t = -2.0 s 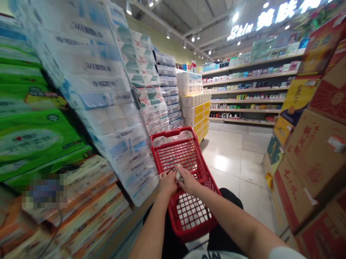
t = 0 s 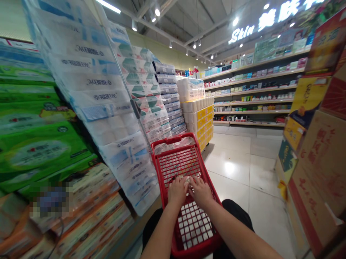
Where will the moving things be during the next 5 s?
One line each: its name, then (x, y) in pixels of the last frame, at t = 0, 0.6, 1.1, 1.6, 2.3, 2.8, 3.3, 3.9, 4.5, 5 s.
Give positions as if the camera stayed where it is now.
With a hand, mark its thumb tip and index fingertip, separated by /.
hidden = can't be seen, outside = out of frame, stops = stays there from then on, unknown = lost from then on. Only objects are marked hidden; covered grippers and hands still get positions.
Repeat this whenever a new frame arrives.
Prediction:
crumpled white cloth: (188, 181) (181, 185) (173, 182) (177, 184) (180, 182) (177, 180) (178, 178) (173, 175) (180, 174) (175, 170)
left hand: (187, 183)/(186, 177) (180, 197)/(187, 184) (178, 193)/(180, 182) (179, 196)/(185, 183) (178, 197)/(186, 184) (176, 194)/(184, 181) (179, 190)/(185, 180) (174, 187)/(181, 176) (182, 186)/(188, 176) (179, 181)/(184, 172)
right hand: (191, 188)/(190, 177) (193, 190)/(191, 185) stops

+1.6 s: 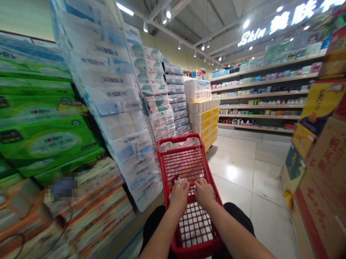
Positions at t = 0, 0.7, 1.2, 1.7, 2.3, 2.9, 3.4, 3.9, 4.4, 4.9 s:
crumpled white cloth: (179, 182) (183, 181) (180, 178) (181, 177) (175, 173) (183, 173) (178, 168) (175, 171) (186, 175) (177, 173)
left hand: (181, 194)/(188, 182) (180, 195)/(189, 183) (178, 192)/(186, 180) (181, 188)/(188, 179) (177, 185)/(184, 175) (184, 184)/(190, 175) (182, 179)/(187, 171) (178, 180)/(183, 172) (186, 185)/(192, 178) (180, 183)/(185, 174)

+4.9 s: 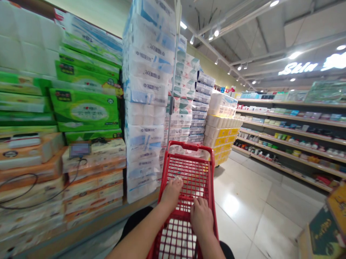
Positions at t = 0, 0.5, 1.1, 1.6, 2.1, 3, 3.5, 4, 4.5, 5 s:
crumpled white cloth: (178, 180) (175, 179) (180, 180) (174, 179) (184, 186) (176, 179) (178, 184) (182, 183) (195, 191) (193, 198)
left hand: (177, 193)/(185, 185) (176, 190)/(182, 182) (178, 194)/(187, 189) (175, 191)/(182, 183) (183, 199)/(191, 194) (176, 194)/(184, 185) (176, 197)/(185, 188) (179, 199)/(188, 192) (190, 205)/(197, 187) (185, 198)/(185, 194)
right hand: (196, 205)/(193, 200) (195, 205)/(193, 201) (196, 205)/(193, 200) (196, 205)/(193, 201) (195, 206)/(193, 201) (196, 205)/(193, 201) (195, 205)/(193, 201) (196, 205)/(193, 200) (193, 201)/(196, 191) (192, 207)/(193, 196)

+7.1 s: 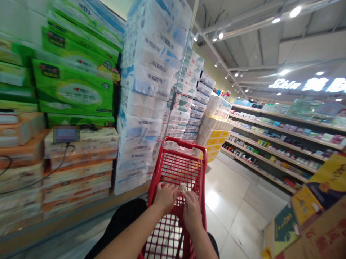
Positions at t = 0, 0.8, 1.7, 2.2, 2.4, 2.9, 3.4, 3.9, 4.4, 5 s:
crumpled white cloth: (184, 189) (192, 193) (189, 192) (184, 193) (190, 191) (183, 194) (188, 192) (184, 192) (186, 192) (190, 193)
right hand: (188, 201)/(182, 191) (191, 198)/(188, 194) (192, 200)/(189, 186) (189, 202)/(183, 190) (192, 200)/(188, 188) (188, 201)/(181, 191) (190, 200)/(186, 189) (189, 200)/(185, 189) (190, 201)/(185, 190) (192, 202)/(188, 189)

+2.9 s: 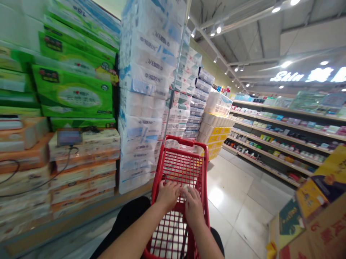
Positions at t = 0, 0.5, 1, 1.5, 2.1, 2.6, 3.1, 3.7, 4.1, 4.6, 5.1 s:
crumpled white cloth: (185, 190) (190, 188) (186, 189) (188, 189) (192, 189) (186, 191) (190, 190) (188, 192) (193, 184) (192, 186) (194, 181)
right hand: (191, 197)/(183, 188) (193, 196)/(188, 186) (191, 196)/(187, 186) (192, 197)/(187, 186) (194, 197)/(190, 186) (192, 199)/(185, 189) (194, 199)/(188, 188) (193, 200)/(187, 190) (196, 189)/(191, 180) (196, 195)/(190, 185) (197, 187)/(192, 181)

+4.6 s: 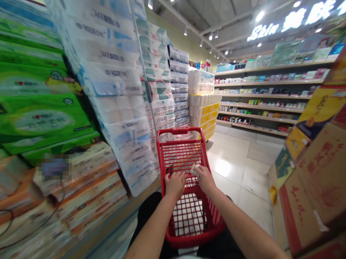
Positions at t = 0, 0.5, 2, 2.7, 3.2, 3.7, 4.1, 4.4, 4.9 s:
crumpled white cloth: (194, 170) (195, 165) (192, 166) (191, 171) (191, 169) (189, 158) (188, 151) (186, 156) (187, 158)
left hand: (185, 176)/(186, 173) (185, 176)/(186, 173) (184, 179)/(186, 173) (183, 179)/(185, 173) (181, 166)/(180, 166) stops

